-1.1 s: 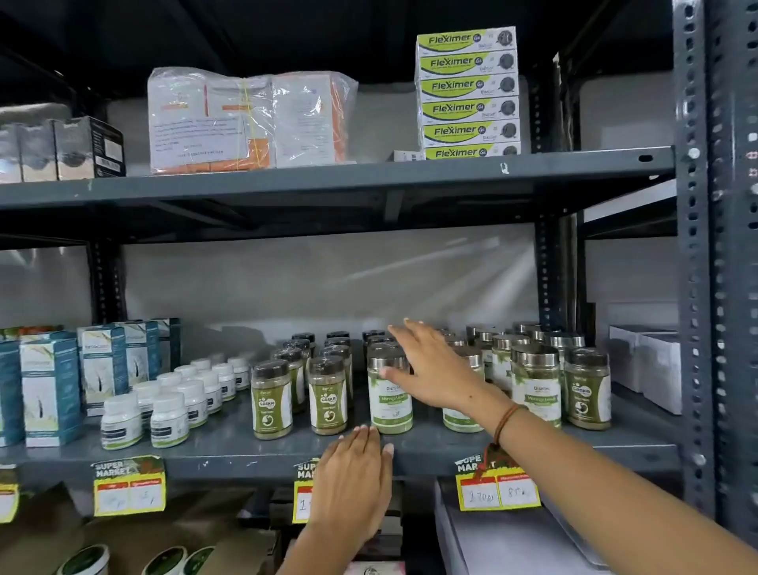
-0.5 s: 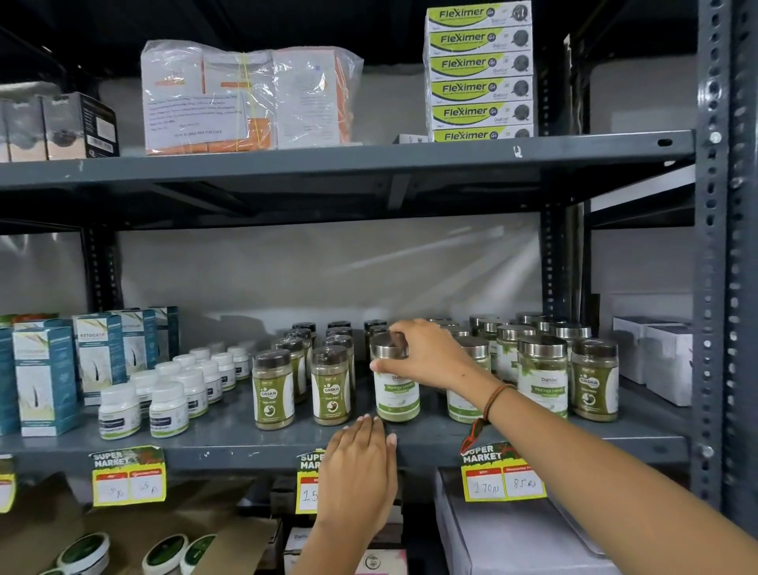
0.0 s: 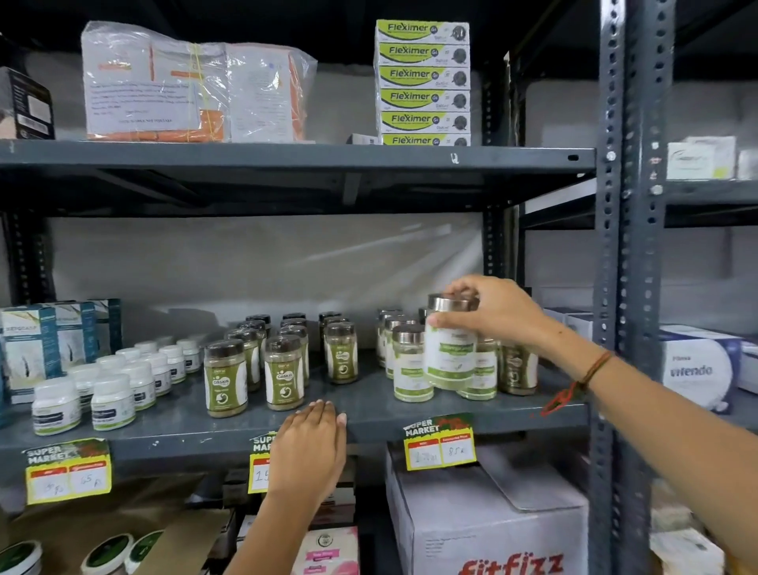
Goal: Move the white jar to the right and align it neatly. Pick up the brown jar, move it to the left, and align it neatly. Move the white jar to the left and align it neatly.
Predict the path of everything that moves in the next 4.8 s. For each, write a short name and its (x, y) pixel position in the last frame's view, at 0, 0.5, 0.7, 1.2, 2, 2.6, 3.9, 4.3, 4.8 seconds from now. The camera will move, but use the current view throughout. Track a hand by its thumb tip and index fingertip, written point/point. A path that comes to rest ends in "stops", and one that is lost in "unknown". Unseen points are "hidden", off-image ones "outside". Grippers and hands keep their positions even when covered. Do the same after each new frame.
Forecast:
white-label jar with silver lid: (451, 344) (561, 364) (562, 367) (560, 364) (556, 362) (556, 362) (556, 362) (556, 362) (561, 366)
brown jar with dark lid: (519, 364) (519, 364) (519, 364) (519, 364) (517, 359) (455, 274) (343, 367) stops
right hand: (428, 317)/(441, 296) (525, 339)/(549, 321) (526, 346)/(555, 329) (525, 347)/(565, 334) (500, 351)/(506, 326) (442, 278)/(450, 247) (332, 357)/(334, 317) (411, 318)/(417, 288) (526, 335)/(555, 327)

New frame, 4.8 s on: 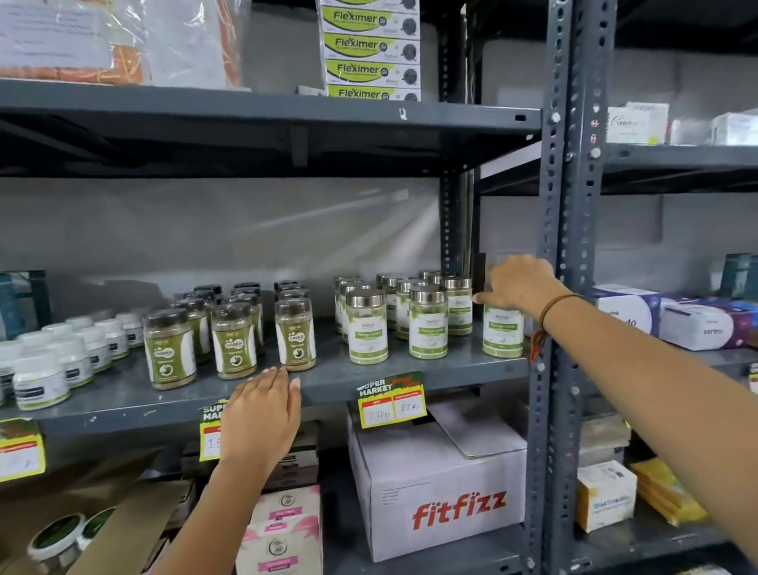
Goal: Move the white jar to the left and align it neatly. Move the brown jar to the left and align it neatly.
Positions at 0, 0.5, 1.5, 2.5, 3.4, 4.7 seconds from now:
white-label jar with silver lid: (503, 322) (487, 319) (480, 315) stops
left hand: (295, 387)/(279, 386) (294, 386)/(279, 388) (294, 386)/(278, 387) (294, 385)/(280, 384) (294, 384)/(281, 381) (293, 382)/(284, 371)
right hand: (474, 296)/(501, 287) (468, 299)/(487, 289) (409, 305)/(417, 280) (314, 295)/(322, 258) (289, 322)/(289, 295) (287, 318)/(292, 286)

